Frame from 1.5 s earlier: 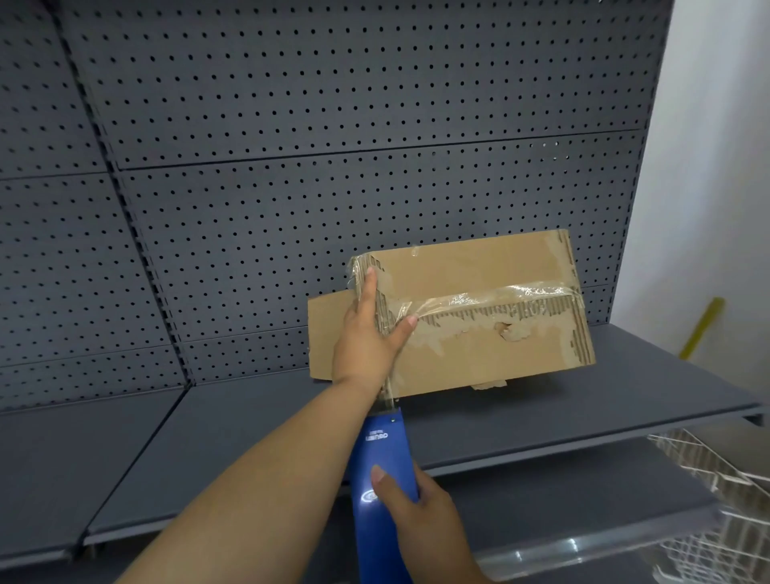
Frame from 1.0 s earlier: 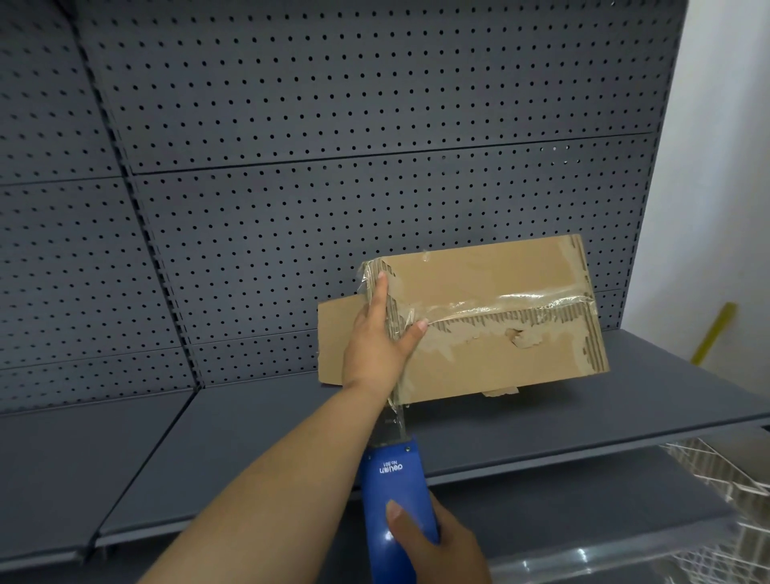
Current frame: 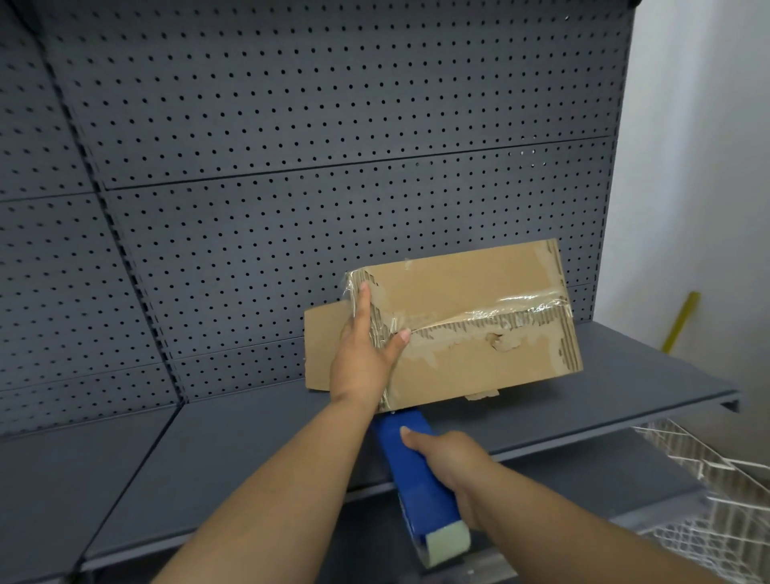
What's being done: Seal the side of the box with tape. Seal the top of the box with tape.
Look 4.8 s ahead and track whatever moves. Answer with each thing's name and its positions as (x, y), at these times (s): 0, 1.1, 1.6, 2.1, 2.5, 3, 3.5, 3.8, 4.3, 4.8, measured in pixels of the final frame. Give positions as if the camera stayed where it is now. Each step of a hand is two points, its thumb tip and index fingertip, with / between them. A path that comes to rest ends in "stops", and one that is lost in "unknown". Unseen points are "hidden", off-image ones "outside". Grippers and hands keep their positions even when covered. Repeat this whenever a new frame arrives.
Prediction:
brown cardboard box: (455, 326) (474, 388) (472, 377) (472, 374) (480, 371) (473, 370) (422, 385) stops
blue tape dispenser: (421, 484) (506, 304) (537, 276) (516, 288) (604, 222) (572, 268) (524, 230) (528, 203) (611, 218) outside
left hand: (406, 325)/(361, 277) (386, 326)/(352, 297) (422, 325)/(370, 311) (382, 324)/(360, 313) (396, 305)/(393, 325) (373, 333)/(397, 337) (322, 333)/(239, 336) (427, 102)/(432, 123) (607, 44)/(602, 146) outside/(632, 190)
right hand: (395, 425)/(411, 454) (493, 257)/(484, 290) (524, 233)/(521, 265) (503, 247)/(498, 276) (595, 185)/(586, 216) (558, 250)/(552, 251) (523, 213)/(521, 184) (542, 193)/(520, 143) (627, 212)/(604, 129) outside

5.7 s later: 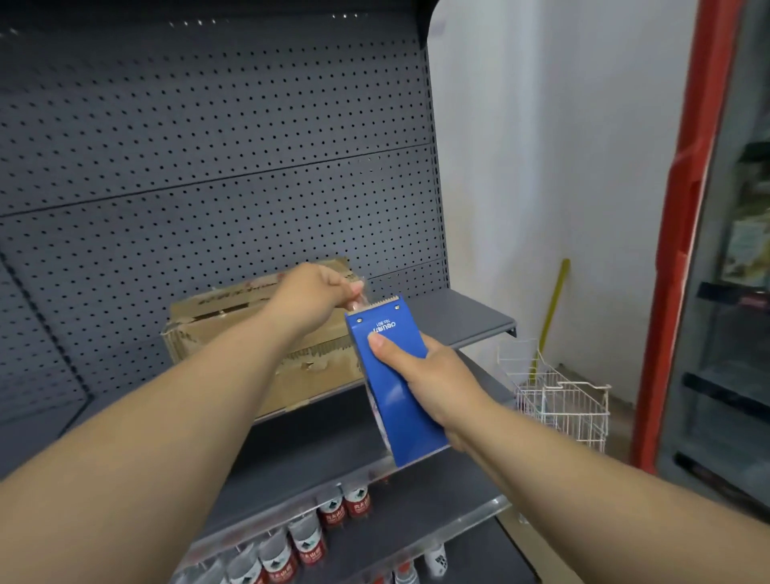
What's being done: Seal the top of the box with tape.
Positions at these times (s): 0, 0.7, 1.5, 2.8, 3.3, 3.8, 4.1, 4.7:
brown cardboard box: (279, 349) (279, 349) (277, 331) (268, 313) (266, 317) (266, 313) (267, 314) (260, 309)
blue tape dispenser: (399, 380) (404, 332) (397, 344) (371, 312) (367, 313) (381, 336) (392, 347) (392, 342)
left hand: (364, 280)/(360, 301) (356, 255)/(353, 270) (353, 269)/(360, 280) (336, 235)/(347, 231) (343, 251)/(356, 251) (345, 253)/(333, 263) (351, 258)/(351, 256) (353, 292)/(338, 292)
right hand: (369, 333)/(368, 338) (386, 292)/(380, 303) (378, 303)/(374, 318) (357, 277)/(352, 289) (353, 278)/(351, 291) (365, 302)/(360, 315) (377, 312)/(372, 324) (375, 308)/(371, 321)

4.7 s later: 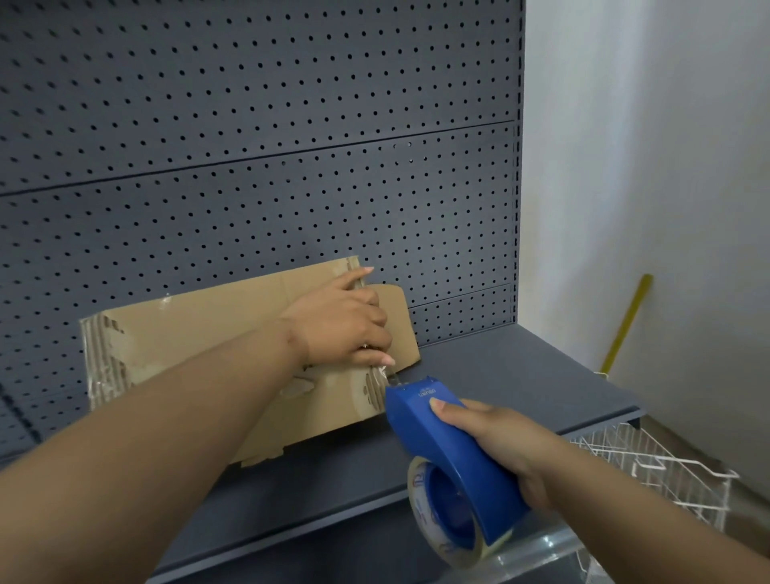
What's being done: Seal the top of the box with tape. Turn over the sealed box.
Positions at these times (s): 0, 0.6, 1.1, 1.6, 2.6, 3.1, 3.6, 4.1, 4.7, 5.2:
brown cardboard box: (250, 364) (252, 367) (250, 372) (249, 375) (257, 411) (250, 428) (267, 429) (272, 422) (214, 378) (235, 398)
blue tape dispenser: (455, 467) (486, 522) (448, 467) (480, 358) (471, 356) (461, 354) (443, 373) (455, 377) stops
left hand: (392, 357)/(367, 350) (398, 353)/(371, 347) (398, 340)/(378, 295) (365, 375)/(386, 387) (431, 469)/(409, 441) (400, 354)/(388, 302) (363, 318)/(370, 316) (75, 338)/(71, 362) (13, 287)/(46, 333) (84, 362)/(90, 385)
right hand: (428, 400)/(419, 414) (440, 446)/(433, 460) (406, 412)/(413, 409) (461, 305)/(463, 312) (462, 304)/(461, 299) (451, 325)/(463, 290) (431, 376)/(432, 339) (366, 268)/(383, 293) (304, 239)/(313, 258) (311, 335)/(360, 320)

